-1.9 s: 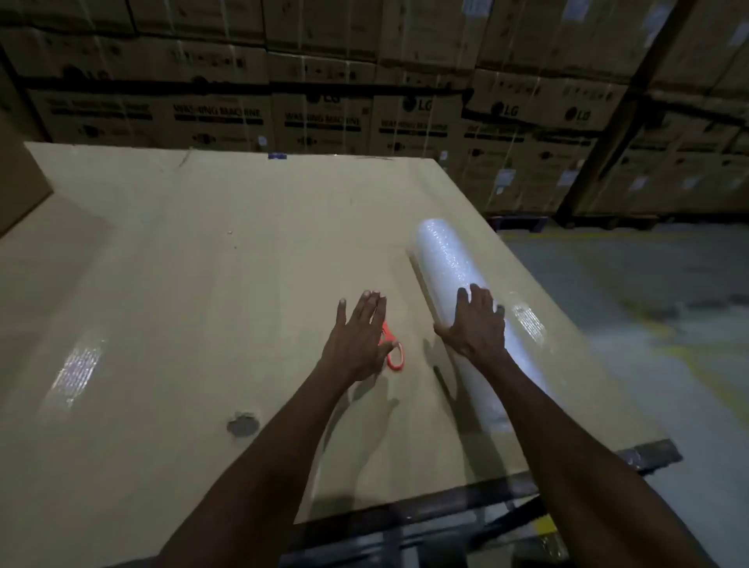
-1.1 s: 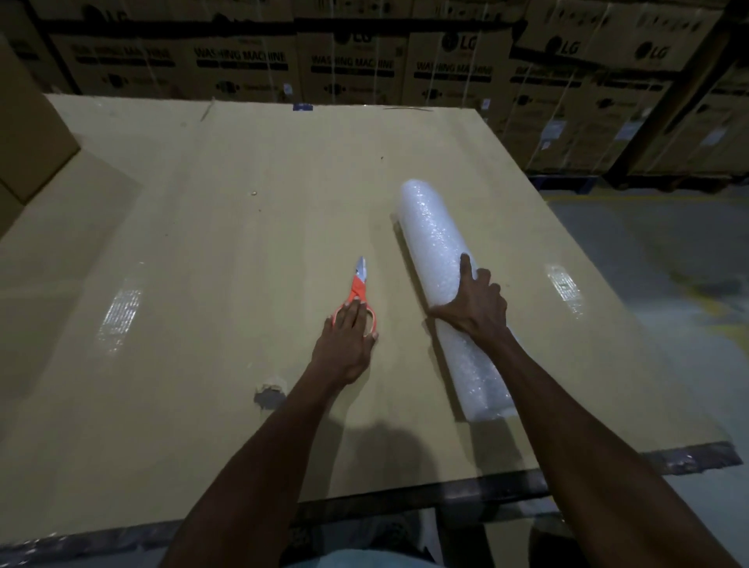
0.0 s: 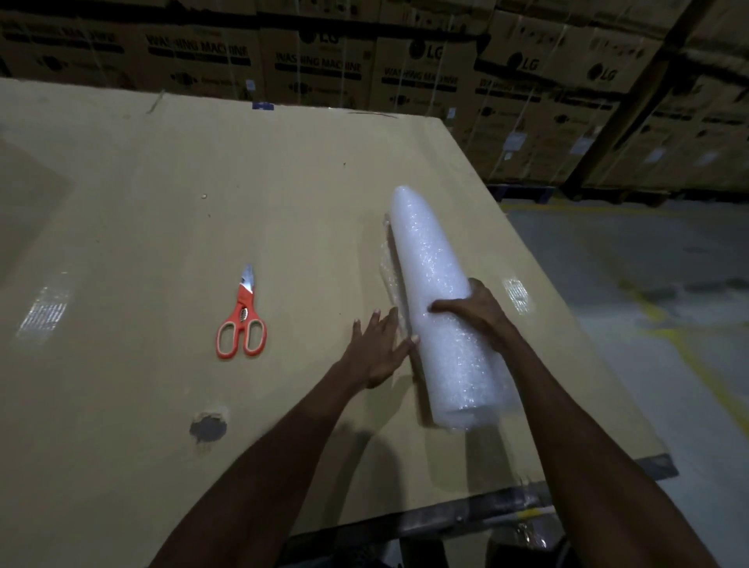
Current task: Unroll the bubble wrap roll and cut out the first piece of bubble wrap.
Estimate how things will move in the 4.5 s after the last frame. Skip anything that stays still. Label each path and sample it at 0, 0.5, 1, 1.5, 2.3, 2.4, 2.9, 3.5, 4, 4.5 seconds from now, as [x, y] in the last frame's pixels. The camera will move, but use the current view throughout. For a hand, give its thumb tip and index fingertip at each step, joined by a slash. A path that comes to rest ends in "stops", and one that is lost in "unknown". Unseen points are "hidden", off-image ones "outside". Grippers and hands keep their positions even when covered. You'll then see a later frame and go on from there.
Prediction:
orange-handled scissors: [243, 314] [243, 314] [243, 314] [243, 314] [243, 314] [243, 314] [243, 314] [243, 314] [243, 314] [220, 309]
bubble wrap roll: [439, 299] [402, 287] [425, 285] [429, 283] [427, 284] [421, 284] [411, 286] [432, 287] [413, 292] [403, 294]
left hand: [414, 335]/[392, 307] [379, 328]/[361, 300] [385, 310]/[356, 269] [359, 314]/[354, 269] [383, 394]/[376, 340] [371, 383]/[375, 351] [332, 334]/[325, 329] [336, 359]/[321, 328] [322, 356]/[308, 316] [271, 338]/[251, 305]
right hand: [425, 305]/[454, 289] [389, 287]/[404, 253] [425, 292]/[423, 260] [413, 322]/[426, 265] [414, 318]/[429, 258] [410, 315]/[421, 257] [403, 308]/[422, 262] [432, 301]/[453, 273] [409, 324]/[440, 273] [366, 331]/[403, 262]

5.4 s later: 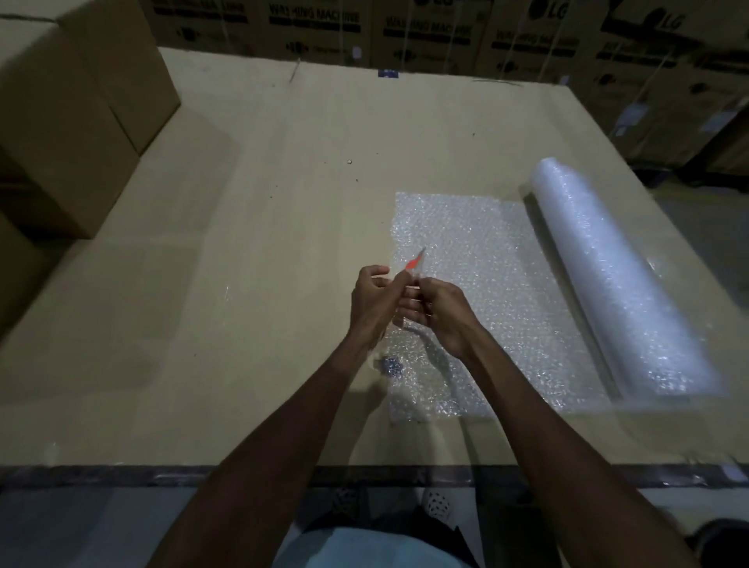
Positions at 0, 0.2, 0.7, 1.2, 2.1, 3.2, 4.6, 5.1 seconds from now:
orange-handled scissors: [411, 267] [424, 277] [507, 327] [571, 437] [547, 525] [531, 485] [522, 452] [515, 449]
left hand: [409, 270]/[390, 271] [430, 274]/[421, 283] [481, 370]/[465, 324] [466, 415]/[460, 375] [465, 399]/[457, 363] [453, 376]/[434, 335] [450, 375]/[429, 334] [451, 375]/[426, 332]
right hand: [415, 286]/[399, 287] [413, 290]/[409, 295] [480, 342]/[475, 336] [553, 413]/[521, 426] [538, 500]/[507, 517] [505, 484]/[505, 508] [499, 438]/[497, 474] [491, 439]/[494, 471]

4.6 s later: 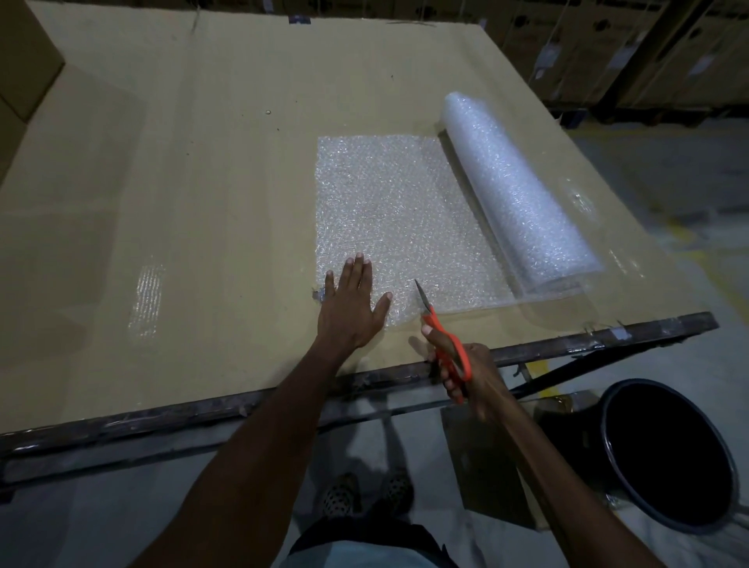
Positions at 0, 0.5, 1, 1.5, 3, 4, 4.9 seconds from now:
orange-handled scissors: [439, 329] [435, 330] [432, 324] [432, 324] [422, 293] [424, 275] [413, 260]
left hand: [385, 294]/[363, 262] [386, 294]/[360, 261] [385, 294]/[360, 262] [377, 265]/[354, 235] [377, 265]/[353, 234] [373, 225]/[355, 199] [369, 228]/[349, 202]
right hand: [424, 327]/[427, 360] [418, 331]/[425, 359] [413, 322]/[424, 352] [419, 327]/[427, 358] [404, 295]/[417, 319] [410, 275]/[419, 302] [398, 265]/[410, 287]

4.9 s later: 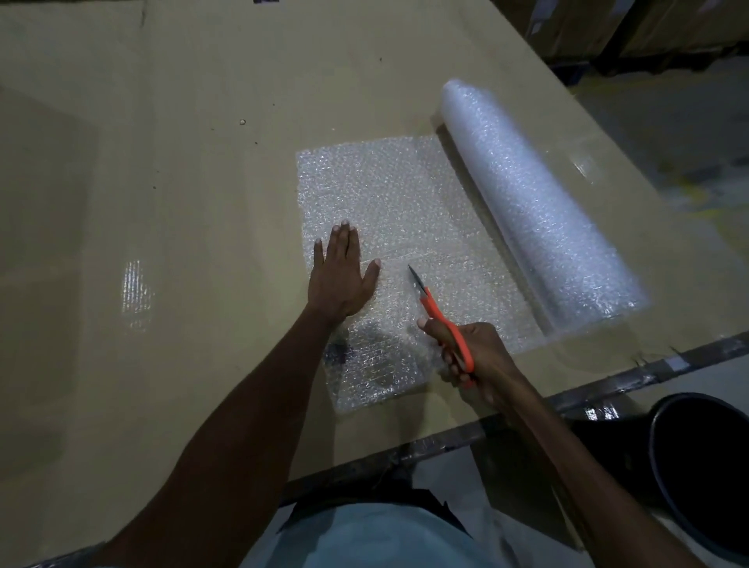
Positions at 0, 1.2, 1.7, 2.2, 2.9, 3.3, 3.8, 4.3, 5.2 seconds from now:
orange-handled scissors: [437, 314] [429, 301] [423, 295] [418, 278] [411, 263] [409, 255] [408, 250] [403, 245] [398, 228]
left hand: [375, 262]/[349, 230] [376, 264]/[343, 227] [374, 251]/[344, 214] [374, 250]/[343, 213] [374, 251]/[343, 214] [375, 251]/[343, 212] [374, 252]/[343, 214] [363, 218]/[335, 189] [362, 219]/[332, 188]
right hand: [419, 321]/[435, 346] [413, 303]/[425, 334] [406, 298]/[421, 326] [402, 282]/[416, 311] [396, 266]/[407, 294] [390, 255]/[402, 284] [392, 254]/[405, 278] [386, 248]/[400, 273] [382, 233]/[395, 256]

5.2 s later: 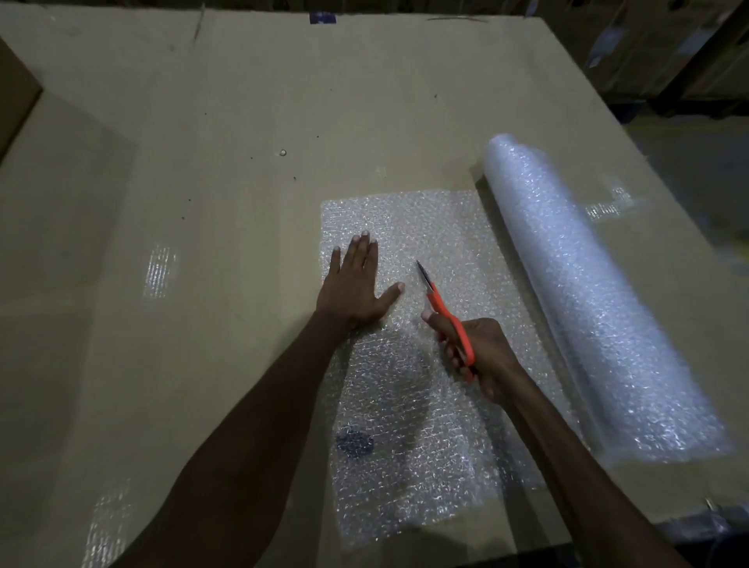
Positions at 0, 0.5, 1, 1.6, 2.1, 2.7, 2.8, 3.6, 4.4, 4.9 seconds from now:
orange-handled scissors: [442, 309] [435, 295] [431, 293] [429, 274] [424, 263] [418, 244] [418, 242] [410, 224] [407, 214] [402, 213]
left hand: [400, 283]/[371, 240] [399, 283]/[370, 240] [398, 257]/[372, 220] [397, 255]/[368, 218] [397, 255]/[369, 217] [397, 254]/[368, 217] [397, 254]/[368, 217] [395, 256]/[367, 215] [393, 255]/[363, 217] [391, 258]/[361, 221]
right hand: [424, 313]/[434, 338] [419, 296]/[430, 325] [414, 294]/[428, 328] [410, 274]/[421, 305] [406, 265]/[419, 294] [399, 243]/[412, 271] [398, 240]/[411, 270] [392, 223]/[405, 250] [389, 212]/[399, 241] [386, 213]/[397, 241]

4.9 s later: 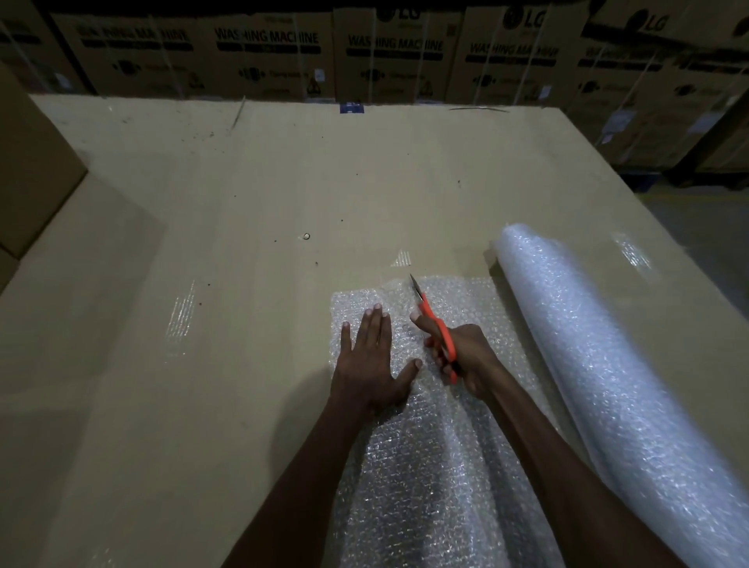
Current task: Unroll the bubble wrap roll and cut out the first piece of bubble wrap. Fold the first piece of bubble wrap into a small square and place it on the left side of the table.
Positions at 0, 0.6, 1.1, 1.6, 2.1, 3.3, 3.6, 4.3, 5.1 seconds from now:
orange-handled scissors: [429, 315] [426, 319] [425, 315] [425, 312] [422, 318] [451, 340] [488, 381] [498, 411] [498, 411]
bubble wrap strip: hidden hidden hidden hidden hidden [385, 448] [395, 474] [356, 493] [343, 522]
left hand: [416, 360]/[383, 314] [413, 363]/[381, 316] [412, 363]/[379, 317] [410, 366]/[378, 320] [410, 366]/[377, 320] [407, 369]/[373, 320] [405, 396]/[378, 349] [371, 475]/[351, 420] outside/[338, 553]
right hand: [412, 316]/[423, 344] [409, 319]/[420, 349] [406, 315]/[417, 344] [405, 311]/[417, 342] [403, 319]/[416, 348] [432, 351]/[441, 364] [491, 404]/[503, 413] outside/[399, 501] outside/[386, 549]

